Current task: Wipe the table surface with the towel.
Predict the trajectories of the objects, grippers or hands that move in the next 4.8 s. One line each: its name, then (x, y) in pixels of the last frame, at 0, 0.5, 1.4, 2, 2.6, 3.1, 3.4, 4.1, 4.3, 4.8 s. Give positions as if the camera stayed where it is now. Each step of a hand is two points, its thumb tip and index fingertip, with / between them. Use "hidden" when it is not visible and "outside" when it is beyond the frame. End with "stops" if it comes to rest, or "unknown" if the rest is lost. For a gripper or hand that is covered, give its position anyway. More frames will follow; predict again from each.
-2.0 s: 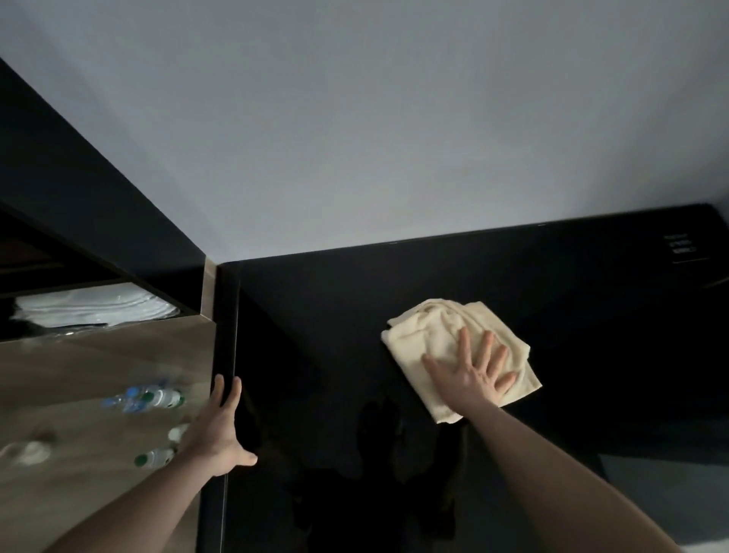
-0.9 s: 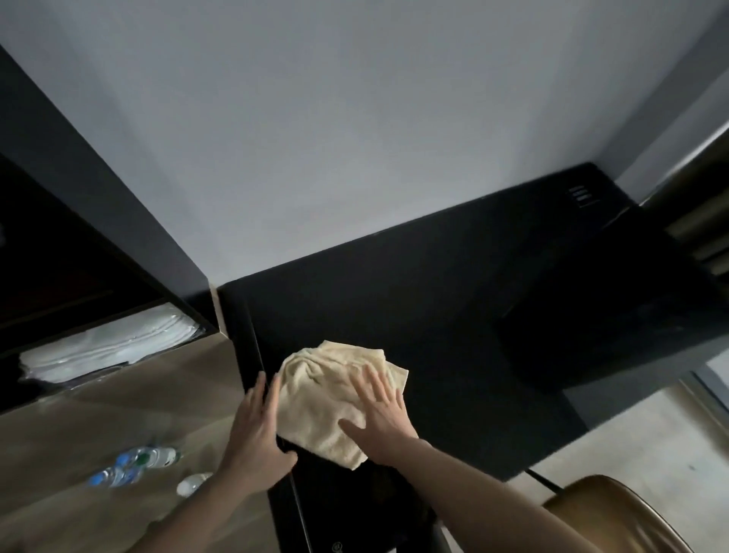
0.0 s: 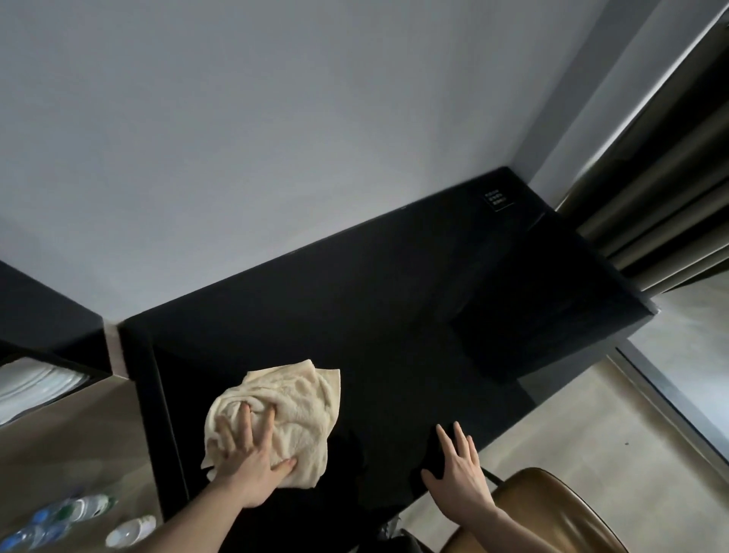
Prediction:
cream towel: (276, 422) (335, 389) (492, 297) (568, 247) (617, 283) (573, 241) (624, 282) (529, 330) (504, 352) (570, 298)
left hand: (296, 451)/(259, 405) (355, 424)/(334, 375) (507, 321)/(498, 289) (580, 267)/(574, 241) (567, 281)/(568, 253) (483, 301)/(480, 249) (484, 299)/(482, 245) (442, 355)/(446, 308) (400, 386)/(403, 329) (423, 351)/(418, 301)
right hand: (424, 464)/(442, 421) (460, 445)/(473, 403) (583, 333)/(597, 316) (595, 323)/(608, 309) (592, 285)/(608, 272) (539, 248)/(548, 232) (592, 282)/(610, 268) (488, 352)/(499, 319) (467, 383)/(477, 342) (533, 308)/(552, 289)

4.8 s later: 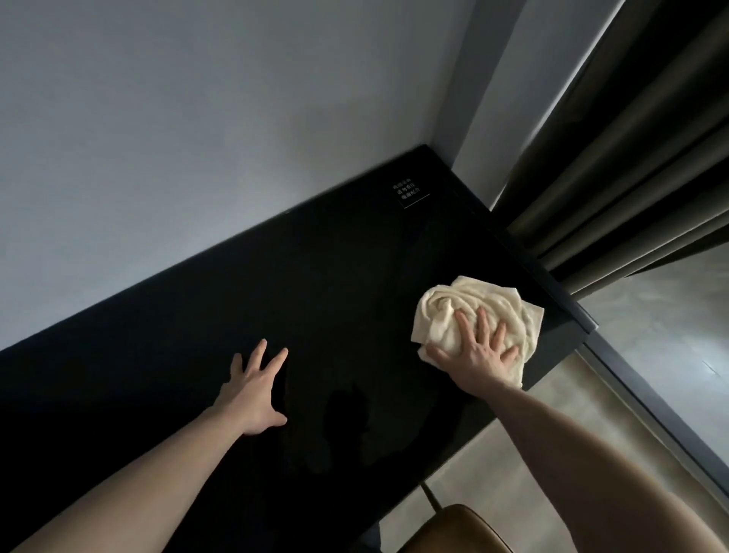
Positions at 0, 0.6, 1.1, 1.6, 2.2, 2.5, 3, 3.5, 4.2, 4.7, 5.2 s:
cream towel: (476, 328) (428, 277) (255, 405) outside outside (167, 543) outside (363, 437) (504, 308) (508, 299) (352, 335)
left hand: (283, 417)/(285, 345) (289, 393)/(288, 332) (109, 518)/(95, 449) outside outside outside outside (171, 500)/(166, 422) (249, 397)/(236, 323) (250, 396)/(238, 315) (247, 398)/(234, 323)
right hand: (427, 346)/(460, 312) (371, 296)/(401, 267) (188, 457)/(225, 392) outside outside outside/(139, 524) outside (293, 468)/(346, 410) (437, 305)/(483, 292) (442, 289)/(483, 282) (298, 371)/(323, 324)

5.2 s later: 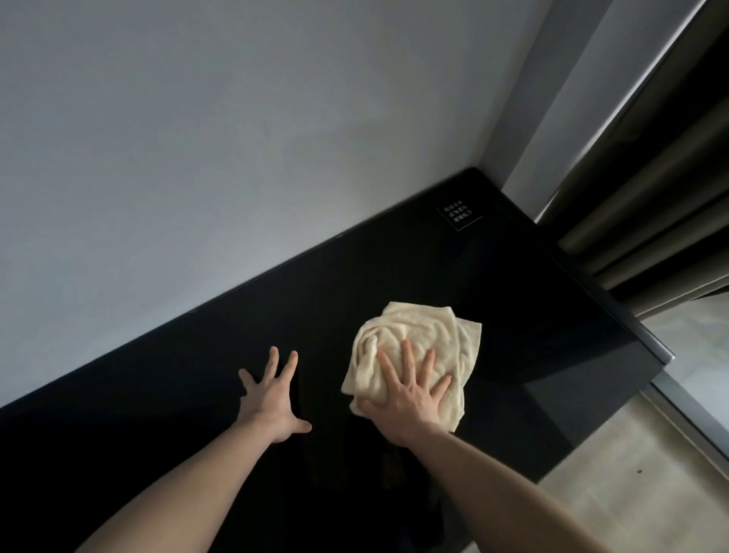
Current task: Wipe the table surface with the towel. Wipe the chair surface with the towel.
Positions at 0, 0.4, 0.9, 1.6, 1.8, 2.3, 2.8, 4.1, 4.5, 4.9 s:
cream towel: (412, 363) (335, 445) outside outside outside outside outside outside outside outside
left hand: (307, 425)/(294, 347) (224, 490)/(240, 428) outside outside outside outside outside outside outside outside
right hand: (359, 400)/(381, 350) (274, 499)/(305, 429) outside outside outside outside outside outside outside outside

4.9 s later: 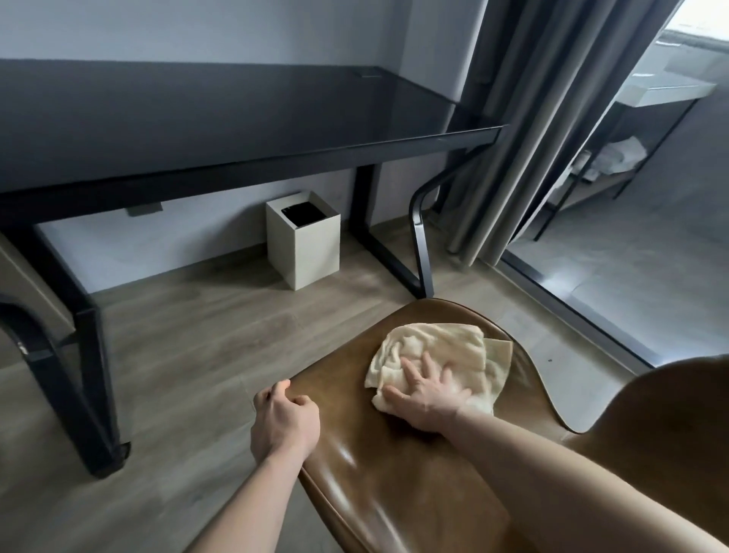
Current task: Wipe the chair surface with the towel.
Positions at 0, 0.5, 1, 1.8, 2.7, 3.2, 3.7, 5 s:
cream towel: (439, 367) (419, 339) (419, 372) (421, 356) (457, 390) (455, 398) (462, 442) (415, 433)
right hand: (384, 386)/(402, 354) (378, 357)/(392, 327) (374, 414)/(382, 369) (373, 388)/(385, 349) (412, 433)/(423, 383) (424, 440)/(433, 387) (404, 506)/(425, 434) (398, 503)/(379, 429)

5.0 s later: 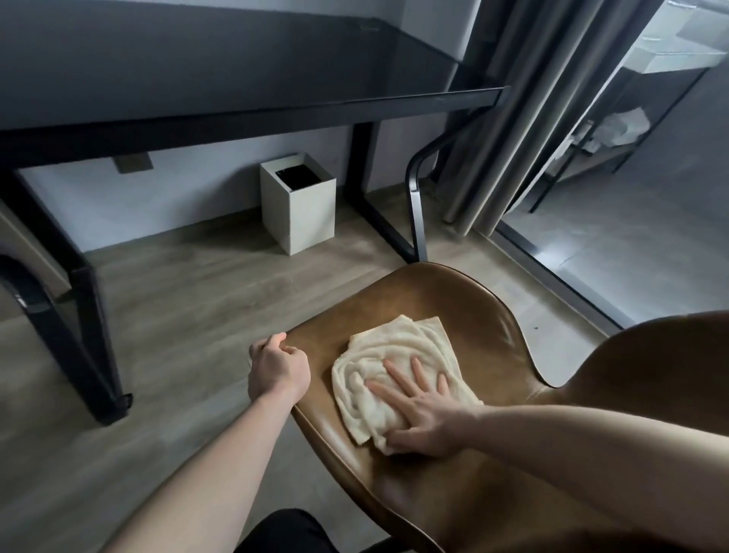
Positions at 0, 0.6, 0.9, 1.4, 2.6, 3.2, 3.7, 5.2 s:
cream towel: (401, 381) (383, 349) (370, 353) (387, 310) (406, 329) (438, 329) (433, 355) (403, 338)
right hand: (383, 440)/(367, 378) (349, 395)/(348, 346) (355, 402)/(340, 352) (353, 338)/(355, 301) (367, 369)/(375, 325) (391, 358)/(414, 316) (385, 392)/(404, 346) (377, 376)/(374, 329)

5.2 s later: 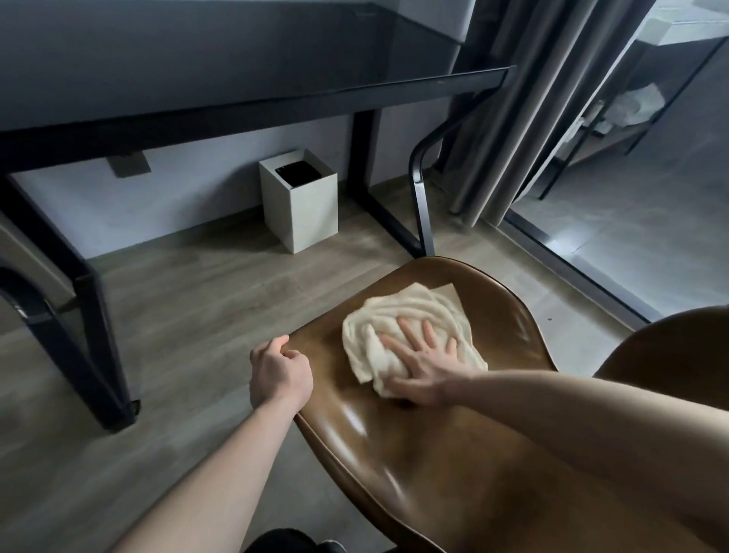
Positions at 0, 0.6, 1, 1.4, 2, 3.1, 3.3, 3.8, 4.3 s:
cream towel: (410, 339) (407, 391) (421, 341) (403, 339) (420, 294) (412, 354) (413, 321) (414, 382) (495, 414)
left hand: (283, 353)/(285, 339) (284, 354)/(286, 341) (284, 352)/(286, 338) (285, 352)/(286, 339) (283, 352)/(286, 336) (284, 354)/(287, 338) (285, 350)/(286, 335) (291, 360)/(282, 344) (335, 436)/(358, 401)
right hand: (384, 380)/(380, 330) (395, 457)/(372, 396) (407, 388)/(393, 335) (360, 383)/(364, 334) (378, 320)/(390, 286) (392, 405)/(383, 348) (374, 356)/(382, 310) (404, 429)/(388, 397) (494, 386)/(479, 392)

